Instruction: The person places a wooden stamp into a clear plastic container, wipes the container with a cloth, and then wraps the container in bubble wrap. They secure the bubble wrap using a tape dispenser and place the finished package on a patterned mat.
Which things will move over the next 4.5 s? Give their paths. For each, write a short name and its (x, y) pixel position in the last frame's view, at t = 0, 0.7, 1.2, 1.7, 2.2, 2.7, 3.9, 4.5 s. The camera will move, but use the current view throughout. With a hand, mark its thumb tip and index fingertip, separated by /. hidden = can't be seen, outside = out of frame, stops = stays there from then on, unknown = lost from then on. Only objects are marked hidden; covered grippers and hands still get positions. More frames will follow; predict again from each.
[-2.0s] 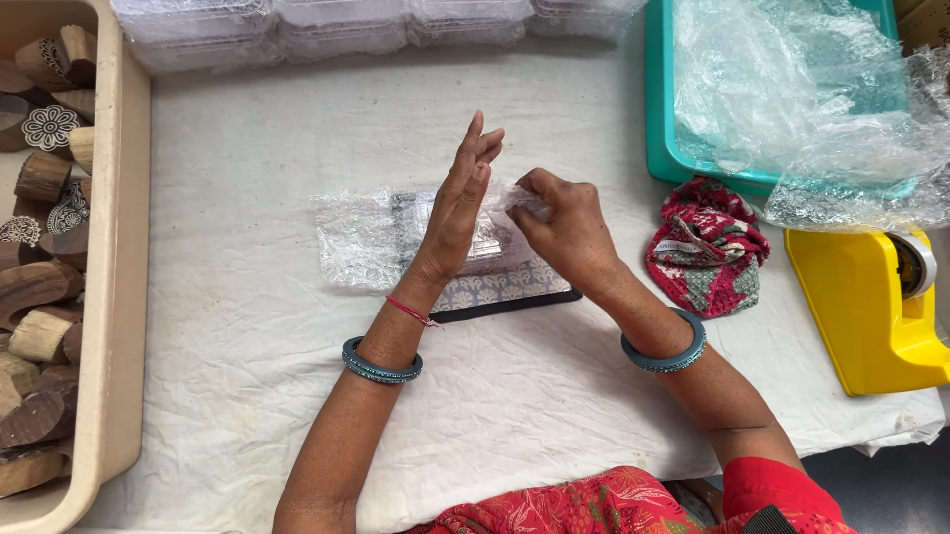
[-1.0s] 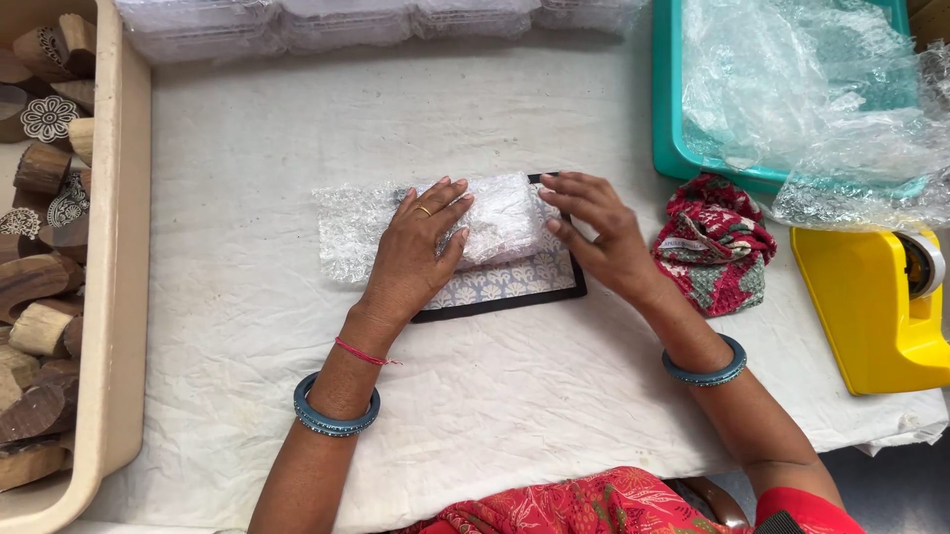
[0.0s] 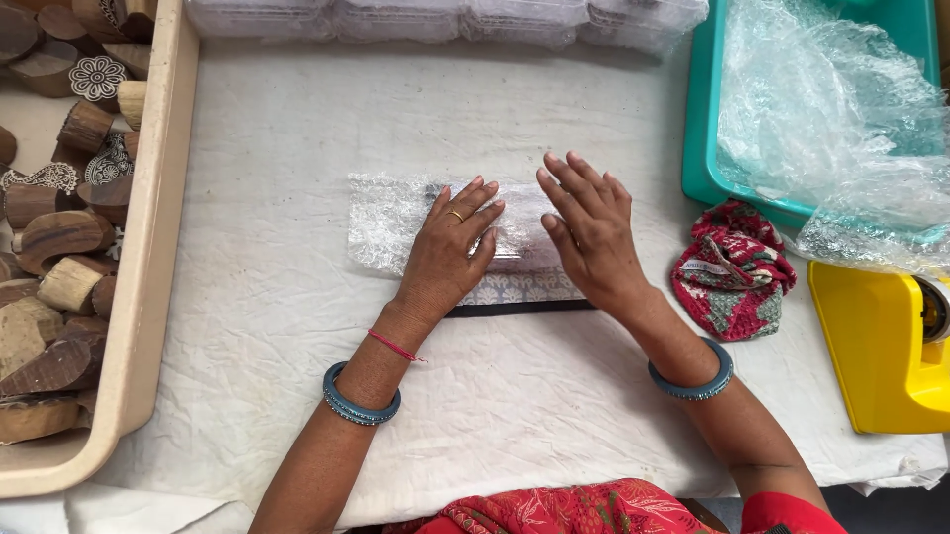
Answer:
bubble wrap sheet: (457, 227) (454, 227) (455, 230) (469, 228) (459, 228) (450, 233) (460, 223) (479, 221)
left hand: (494, 232)/(503, 205) (500, 262)/(493, 216) (498, 247)/(496, 202) (500, 242)/(499, 214) (498, 244)/(494, 215) (410, 271)/(404, 244) (424, 239)/(428, 191) (430, 202)/(432, 182)
right hand: (538, 223)/(536, 175) (523, 228)/(513, 187) (502, 245)/(492, 205) (729, 242)/(733, 214) (521, 239)/(509, 219) (495, 241)/(474, 217) (499, 256)/(426, 255) (500, 261)/(438, 251)

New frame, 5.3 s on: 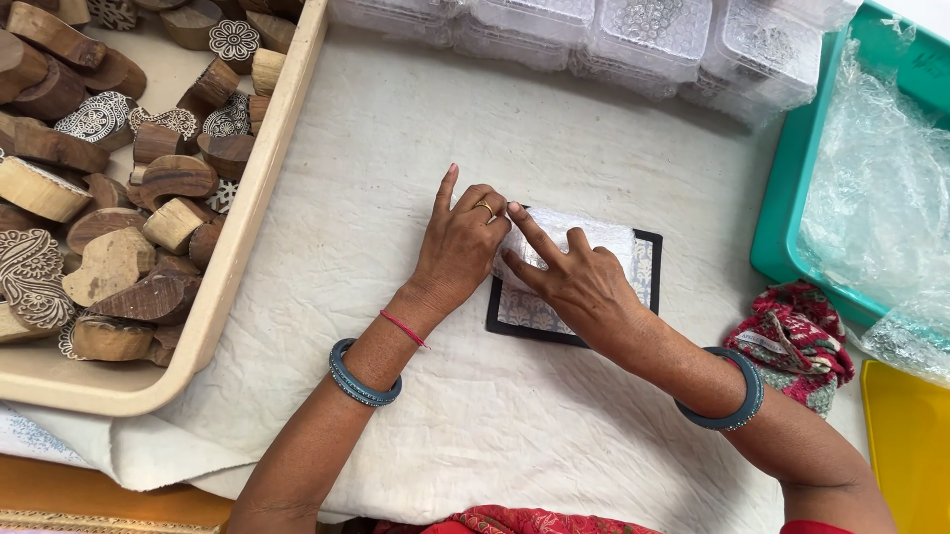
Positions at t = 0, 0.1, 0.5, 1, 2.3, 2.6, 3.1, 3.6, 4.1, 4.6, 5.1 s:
bubble wrap sheet: (557, 242) (556, 242) (543, 238) (547, 239) (564, 254) (557, 250) (562, 250) (568, 252) (564, 247) (572, 249) (576, 252)
left hand: (495, 227)/(501, 227) (492, 234)/(497, 235) (457, 199)/(433, 188) (479, 222)/(452, 215) (555, 222)/(543, 190) (504, 194)/(514, 189) (568, 278)/(552, 207) (562, 275)/(553, 209) (584, 264)/(544, 200) (568, 252)/(542, 192) (571, 256)/(551, 199)
right hand: (568, 273)/(503, 256) (566, 271)/(509, 253) (562, 272)/(511, 254) (557, 275)/(508, 254) (575, 251)/(551, 214) (578, 238)/(569, 229) (585, 240)/(575, 230) (594, 231)/(605, 202) (591, 228)/(585, 187) (619, 228)/(613, 204) (598, 237)/(597, 203)

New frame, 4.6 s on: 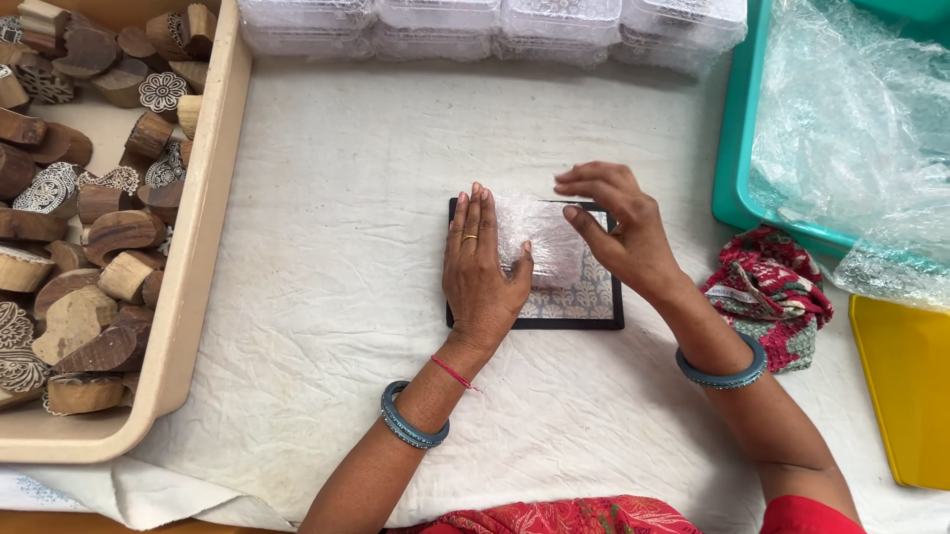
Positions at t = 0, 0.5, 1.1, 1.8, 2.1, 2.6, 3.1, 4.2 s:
left hand: (524, 244)/(484, 190) (528, 247)/(495, 195) (475, 235)/(478, 189) (524, 249)/(511, 205) (525, 250)/(513, 207) (528, 252)/(523, 206) (529, 251)/(516, 189) (529, 261)/(527, 212)
right hand: (562, 212)/(555, 189) (547, 224)/(540, 191) (529, 261)/(519, 215) (548, 252)/(540, 205) (528, 260)/(524, 211) (547, 250)/(552, 202) (527, 213)/(533, 214) (544, 271)/(527, 239)

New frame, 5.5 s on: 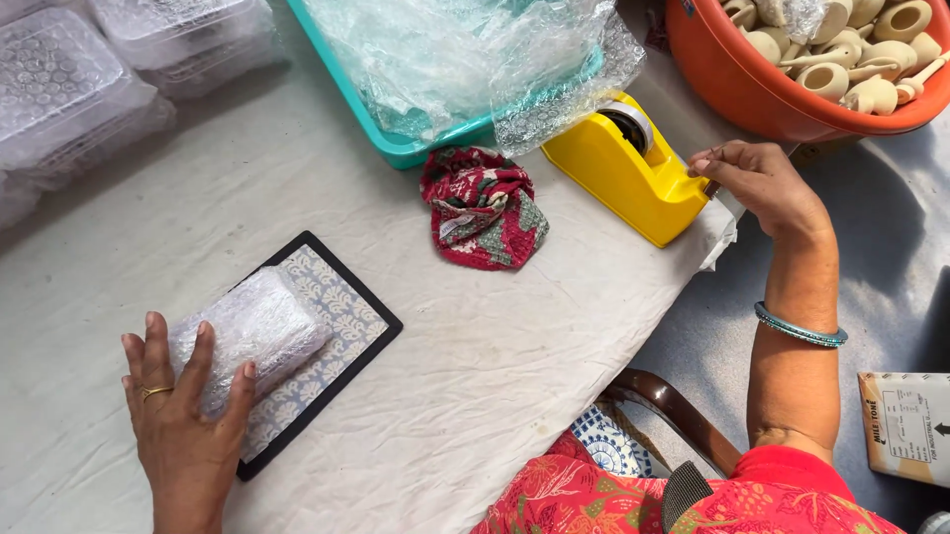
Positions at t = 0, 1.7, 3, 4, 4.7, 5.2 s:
bubble wrap sheet: (248, 340) (240, 344) (231, 357) (231, 351) (229, 349) (223, 349)
strip of clear tape: (687, 166) hidden (207, 326) hidden hidden hidden
strip of clear tape: hidden hidden hidden hidden (681, 171) (720, 208)
left hand: (253, 370)/(214, 333) (244, 363)/(193, 328) (251, 366)/(167, 327) (246, 376)/(130, 340) (245, 377)/(120, 348) (241, 378)/(118, 348)

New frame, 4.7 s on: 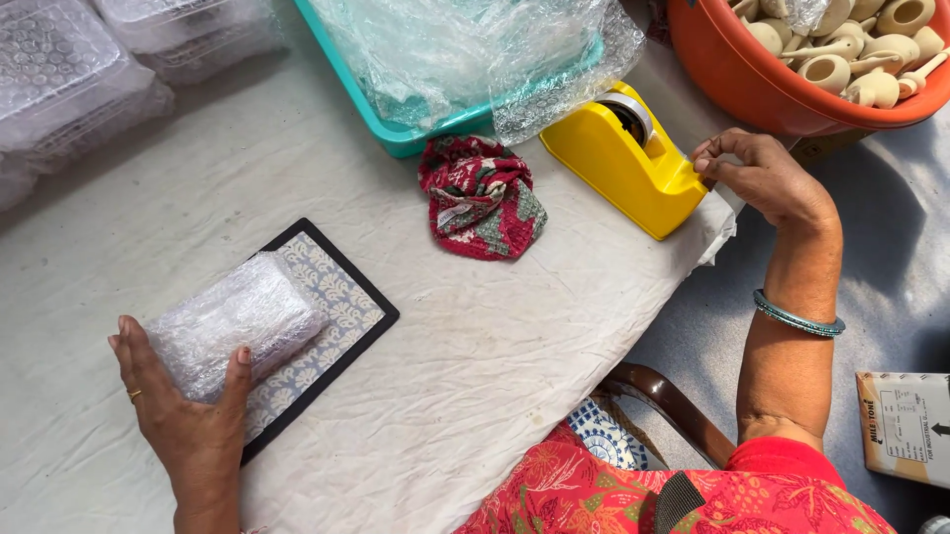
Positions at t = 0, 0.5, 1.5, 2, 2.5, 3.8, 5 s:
bubble wrap sheet: (237, 326) (232, 326) (253, 337) (244, 352) (247, 351) (233, 339) (247, 338)
strip of clear tape: (687, 159) (725, 196) (429, 292) (226, 358) (245, 348) hidden hidden
left hand: (253, 354)/(130, 322) (249, 355)/(128, 322) (268, 354)/(151, 330) (267, 357)/(148, 335) (273, 357)/(155, 330) (109, 390)/(142, 369) (160, 382)/(107, 354)
right hand: (697, 165)/(692, 164) (734, 188)/(732, 190) unknown

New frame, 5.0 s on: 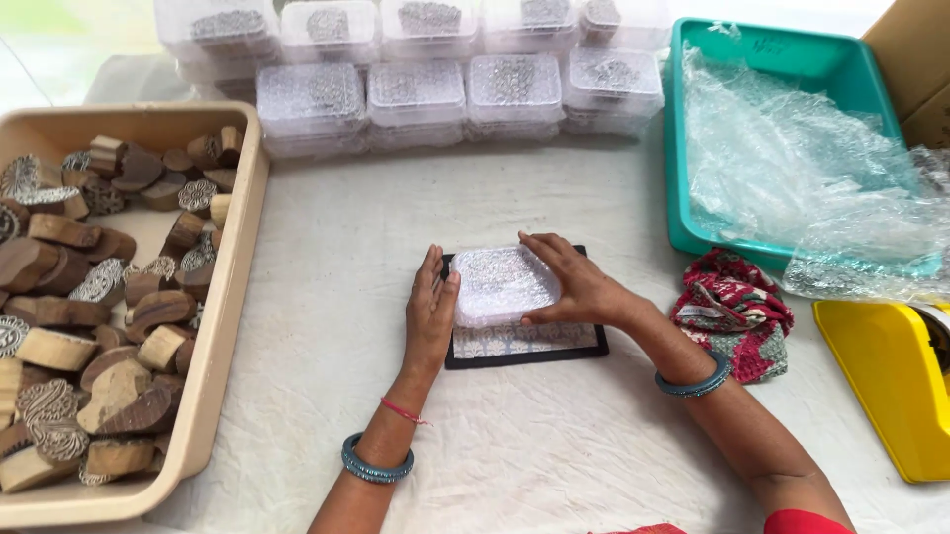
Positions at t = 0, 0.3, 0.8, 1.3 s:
left hand: (453, 274)/(434, 245) (463, 284)/(455, 260) stops
right hand: (524, 327)/(522, 234) (516, 330)/(515, 229) (528, 278)/(520, 256) (526, 276)/(519, 256)

